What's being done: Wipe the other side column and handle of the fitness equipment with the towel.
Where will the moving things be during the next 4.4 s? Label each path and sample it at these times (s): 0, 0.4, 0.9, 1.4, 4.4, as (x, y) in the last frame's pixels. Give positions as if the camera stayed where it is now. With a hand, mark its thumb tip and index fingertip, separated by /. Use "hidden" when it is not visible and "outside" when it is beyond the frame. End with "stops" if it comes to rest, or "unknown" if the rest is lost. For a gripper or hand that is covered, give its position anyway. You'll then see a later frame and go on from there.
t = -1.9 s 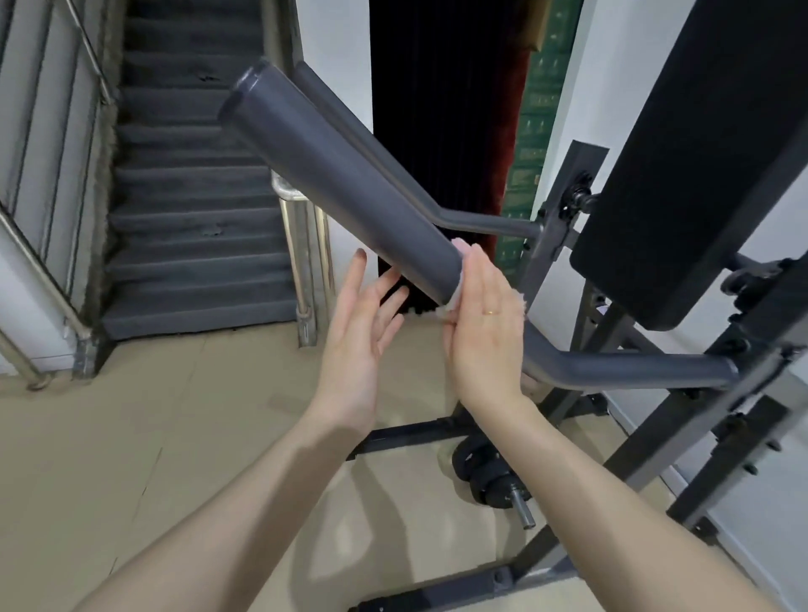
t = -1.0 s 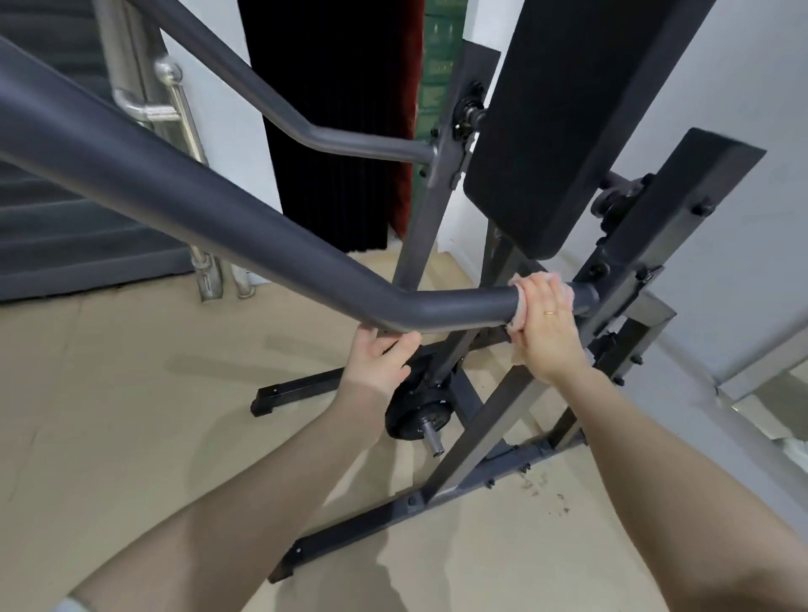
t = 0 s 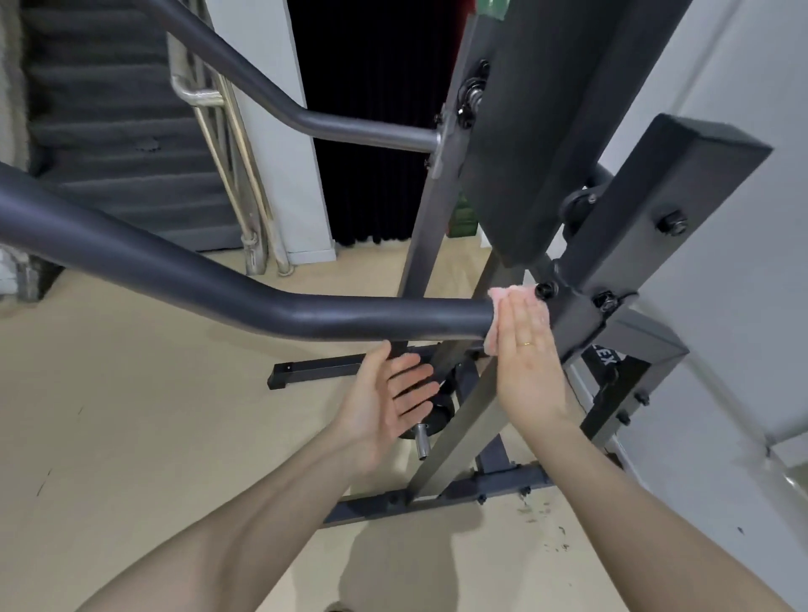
pink and white towel: (501, 310) (544, 314) (563, 260) (654, 141) (600, 232)
left hand: (392, 342)/(423, 354) (507, 332)/(522, 289) (475, 319)/(492, 298) (482, 319)/(495, 298) (556, 260)/(592, 251)
right hand: (528, 353)/(509, 300) (573, 288)/(568, 264) (555, 299)/(557, 242) (623, 190)/(627, 140) (594, 261)/(587, 226)

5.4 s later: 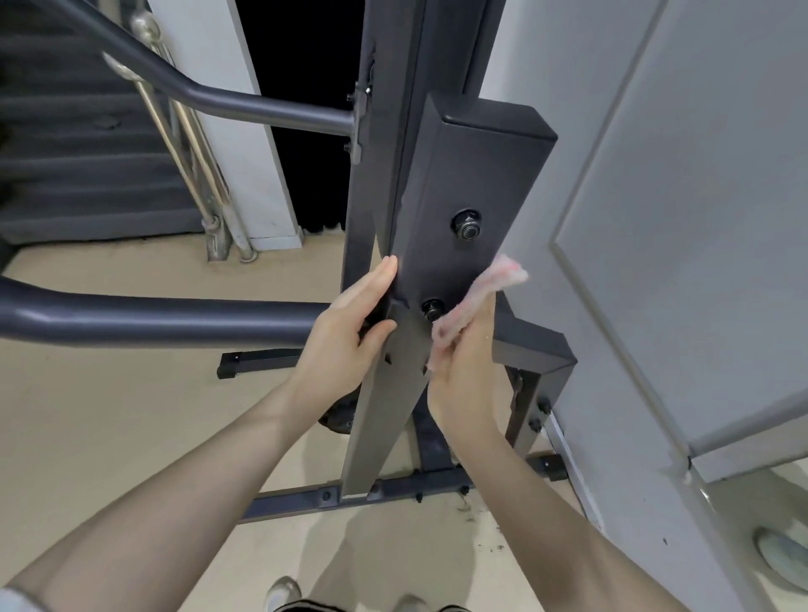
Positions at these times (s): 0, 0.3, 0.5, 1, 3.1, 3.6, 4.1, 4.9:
pink and white towel: (475, 299) (447, 319) (413, 351) (339, 469) (408, 371) (425, 353) (416, 359) (403, 378)
left hand: (386, 319)/(392, 254) (378, 318)/(394, 252) (361, 353)/(396, 298) (331, 442)/(357, 421) (343, 402)/(363, 357) (350, 403)/(372, 353) (381, 398)/(375, 368) (380, 409)/(369, 382)
right hand: (443, 321)/(418, 302) (434, 367)/(447, 296) (391, 388)/(386, 342) (337, 447)/(335, 426) (410, 377)/(408, 364) (430, 360)/(429, 339) (421, 366)/(419, 339) (406, 382)/(406, 365)

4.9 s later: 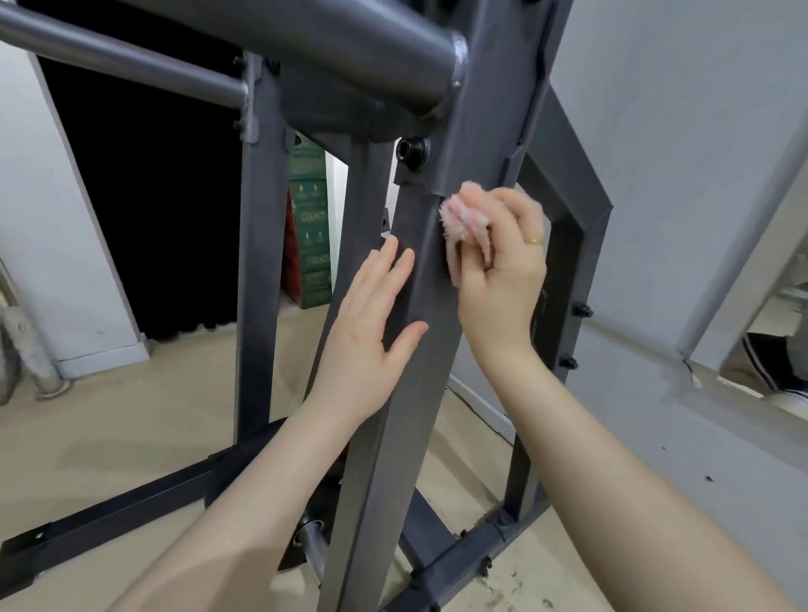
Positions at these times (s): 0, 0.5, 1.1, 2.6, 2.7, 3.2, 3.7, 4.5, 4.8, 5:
pink and white towel: (462, 227) (434, 294) (357, 276) (435, 288) (434, 287) (366, 378) (351, 471) (404, 389) (392, 473) (407, 440)
left hand: (426, 323)/(412, 247) (405, 369)/(375, 301) (404, 380)/(374, 318) (400, 380)/(368, 325) (398, 379)/(366, 325) (377, 483)/(351, 423) (377, 480)/(358, 432) (372, 481)/(354, 438) (373, 497)/(347, 437) (353, 515)/(344, 438)
right hand: (469, 232)/(468, 192) (440, 307)/(427, 278) (362, 268)/(375, 270) (455, 299)/(437, 276) (452, 299)/(438, 271) (363, 371)/(362, 373) (358, 452)/(359, 441) (410, 393)/(393, 374) (387, 462)/(391, 489) (395, 419)/(410, 446)

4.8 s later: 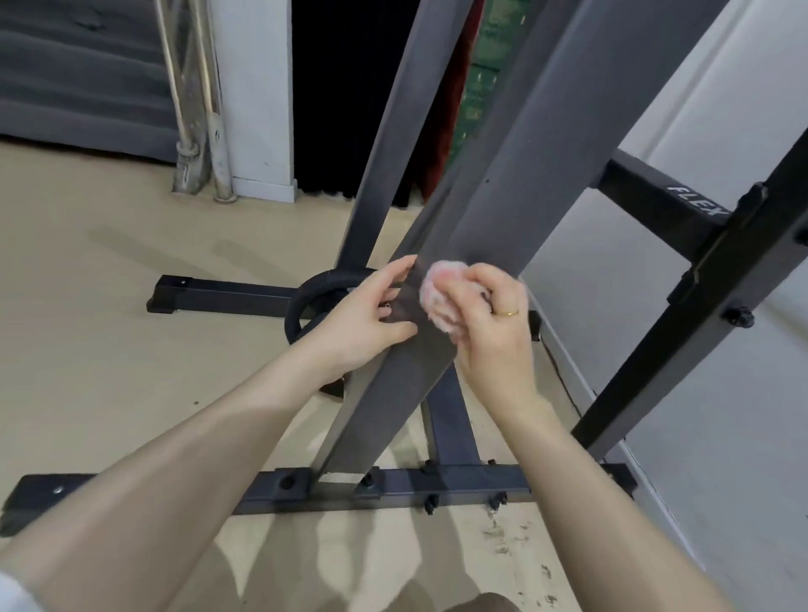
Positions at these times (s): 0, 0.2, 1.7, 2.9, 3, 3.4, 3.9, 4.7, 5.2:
pink and white towel: (444, 294) (478, 257) hidden (399, 310) (390, 325) (439, 346) (404, 322) (408, 359) (351, 361)
left hand: (416, 327)/(415, 259) (390, 333)/(413, 260) (365, 420)/(372, 384) (397, 353)/(406, 278) (392, 355)/(397, 277) (402, 348)/(406, 273) (361, 368)/(404, 296) (359, 362)/(400, 298) (332, 354)/(368, 324)
right hand: (444, 281)/(436, 308) (474, 230)/(478, 260) (364, 363)/(363, 358) (382, 318)/(392, 347) (377, 330)/(391, 359) (457, 364)/(445, 349) (411, 338)/(411, 318) (404, 368)/(406, 354) (367, 368)/(371, 365)

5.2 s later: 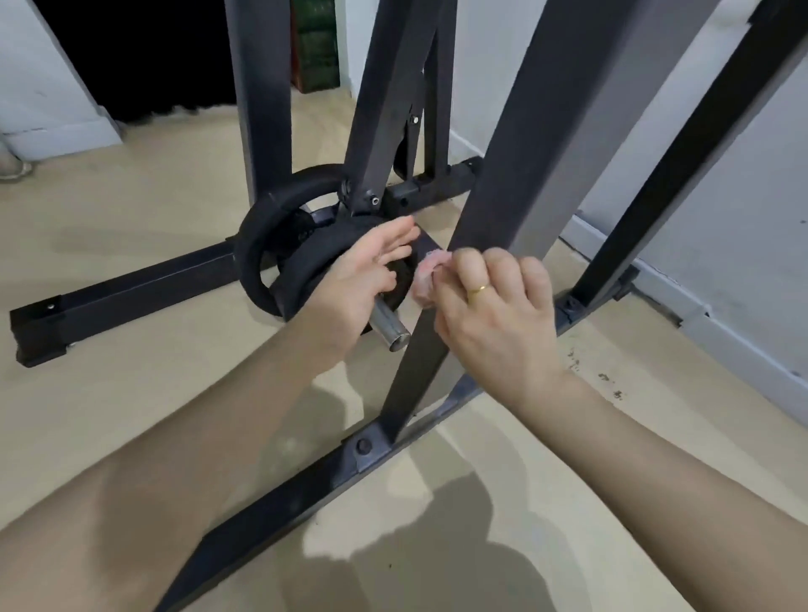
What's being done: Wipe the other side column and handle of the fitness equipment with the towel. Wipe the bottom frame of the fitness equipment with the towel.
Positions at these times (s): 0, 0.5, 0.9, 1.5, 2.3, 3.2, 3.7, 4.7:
pink and white towel: (431, 276) (431, 321) (514, 287) (517, 270) (453, 372) (431, 396) (469, 312) (399, 363)
left hand: (383, 284)/(411, 219) (352, 351)/(374, 334) (396, 340)/(414, 306) (432, 331)/(442, 287) (385, 411)/(410, 363) (375, 437)/(396, 366) (371, 423)/(397, 362) (347, 474)/(336, 438)
right hand: (463, 273)/(459, 267) (458, 328)/(446, 331) (504, 303)/(493, 299) (491, 295)/(534, 255) (447, 382)/(451, 355) (411, 413)/(443, 362) (455, 338)/(437, 301) (400, 406)/(396, 387)

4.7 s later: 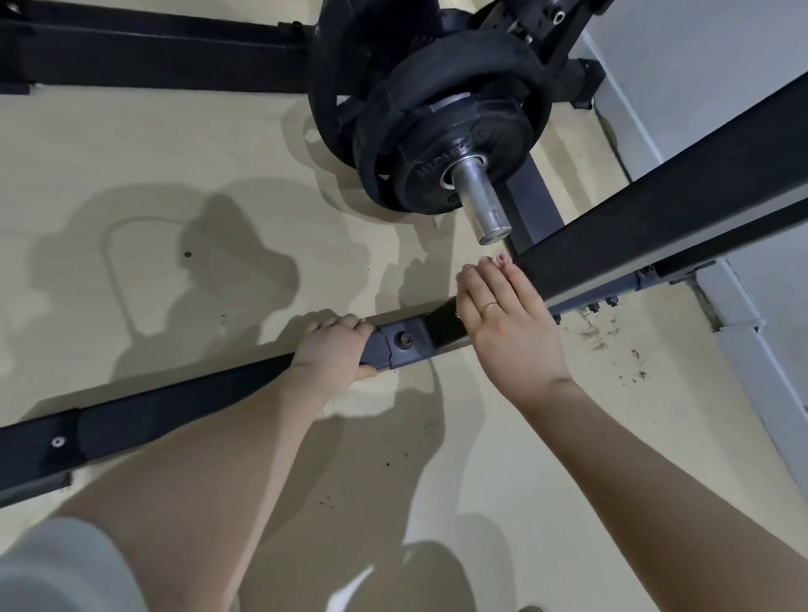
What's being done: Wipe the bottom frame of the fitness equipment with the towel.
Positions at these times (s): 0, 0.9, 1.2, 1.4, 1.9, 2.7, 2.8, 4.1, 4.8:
pink and white towel: (500, 260) (564, 220) hidden hidden hidden hidden hidden hidden hidden
left hand: (376, 364)/(369, 323) (378, 355)/(371, 318) (372, 345)/(368, 323) (368, 307)/(369, 287) (413, 317)/(412, 273) (637, 270)/(639, 174) (686, 236)/(694, 131) unknown
right hand: (489, 311)/(477, 287) (549, 274)/(528, 256) (499, 274)/(489, 254) (569, 241)/(551, 220) (438, 307)/(444, 291) outside outside unknown

